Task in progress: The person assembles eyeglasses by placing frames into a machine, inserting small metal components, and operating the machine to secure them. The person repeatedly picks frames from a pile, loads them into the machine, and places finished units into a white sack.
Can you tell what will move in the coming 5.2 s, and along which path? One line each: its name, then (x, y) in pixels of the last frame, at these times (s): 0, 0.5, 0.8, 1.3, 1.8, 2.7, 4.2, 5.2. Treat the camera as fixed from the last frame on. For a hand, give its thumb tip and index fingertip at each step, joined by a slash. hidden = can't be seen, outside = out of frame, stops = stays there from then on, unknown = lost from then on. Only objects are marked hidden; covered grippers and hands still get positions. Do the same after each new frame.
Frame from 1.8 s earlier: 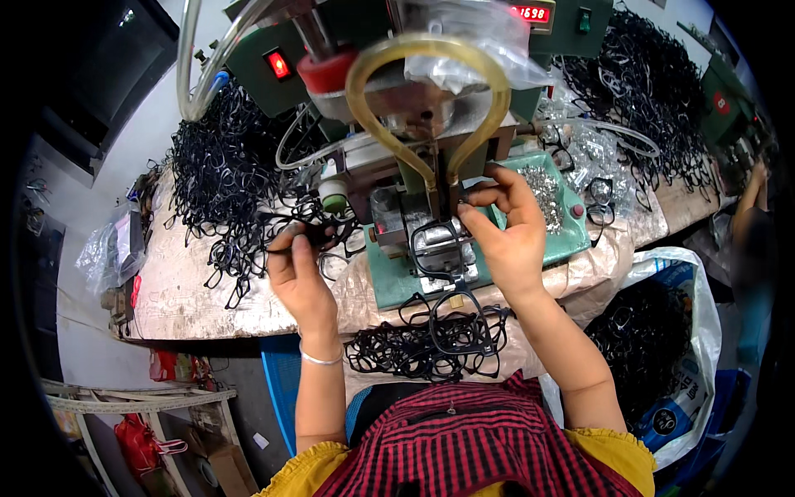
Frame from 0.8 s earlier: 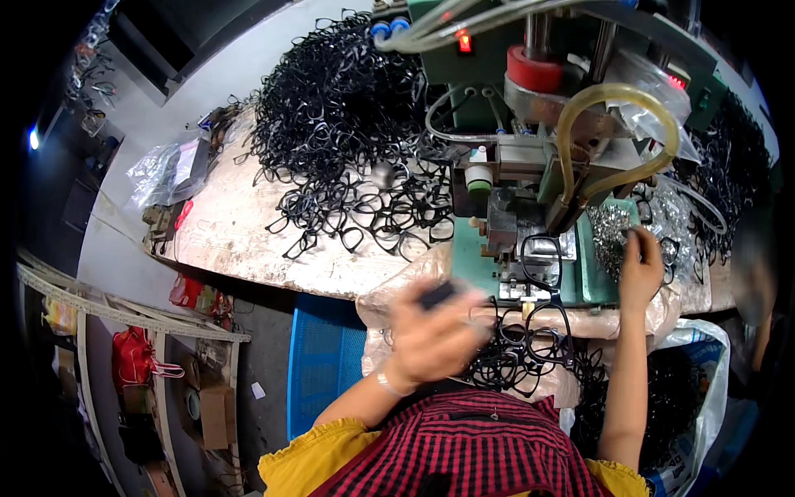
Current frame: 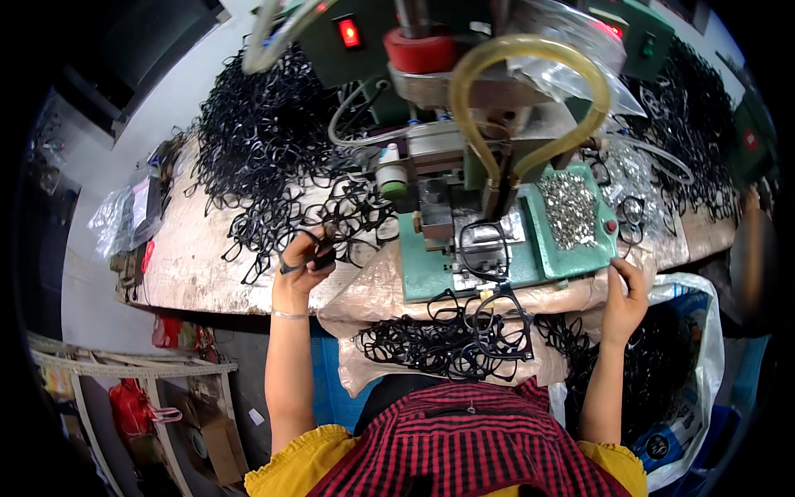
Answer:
black eyeglass frame: (307, 250) (336, 224) (355, 272) (496, 286) (495, 285) (495, 285) hidden hidden
black eyeglass frame: hidden hidden hidden hidden hidden (352, 212) (488, 286) (488, 286)
left hand: (315, 229)/(323, 234) (327, 225)/(329, 219) (339, 300)/(344, 276) (486, 301)/(501, 291) (285, 262)/(279, 250) (344, 211)/(343, 203) (306, 239)/(309, 222) (320, 217)/(339, 222)
right hand: (614, 273)/(615, 265) (508, 210)/(528, 175) (497, 218)/(521, 169) (552, 198)/(558, 193) (597, 219)/(597, 216) (513, 205)/(525, 176) (561, 198)/(562, 187) (504, 211)/(524, 177)

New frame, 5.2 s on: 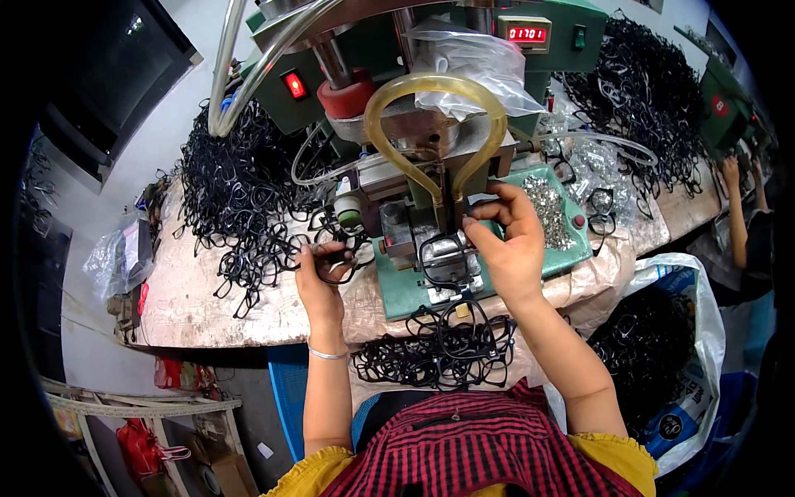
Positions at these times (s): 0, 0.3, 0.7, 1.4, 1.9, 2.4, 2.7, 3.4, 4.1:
black eyeglass frame: (330, 261) (308, 336) (475, 322) (459, 293) (459, 293) (459, 293) hidden hidden hidden
black eyeglass frame: hidden hidden hidden hidden (270, 268) (357, 281) (422, 384) (480, 289) (480, 289)
left hand: (303, 246)/(321, 250) (296, 311)/(334, 327) (468, 269)/(483, 285) (240, 265)/(232, 250) (274, 262)/(270, 252) (332, 251)/(355, 259) (413, 304)/(438, 330) (446, 348)/(461, 342) (277, 249)/(275, 247)
right hand: (467, 223)/(483, 189) (458, 226)/(478, 184) (540, 220)/(544, 213) (543, 201)/(542, 192) (586, 259)/(587, 250) (467, 224)/(483, 187) (474, 233)/(482, 192) (540, 196)/(539, 187) (593, 261)/(595, 253)

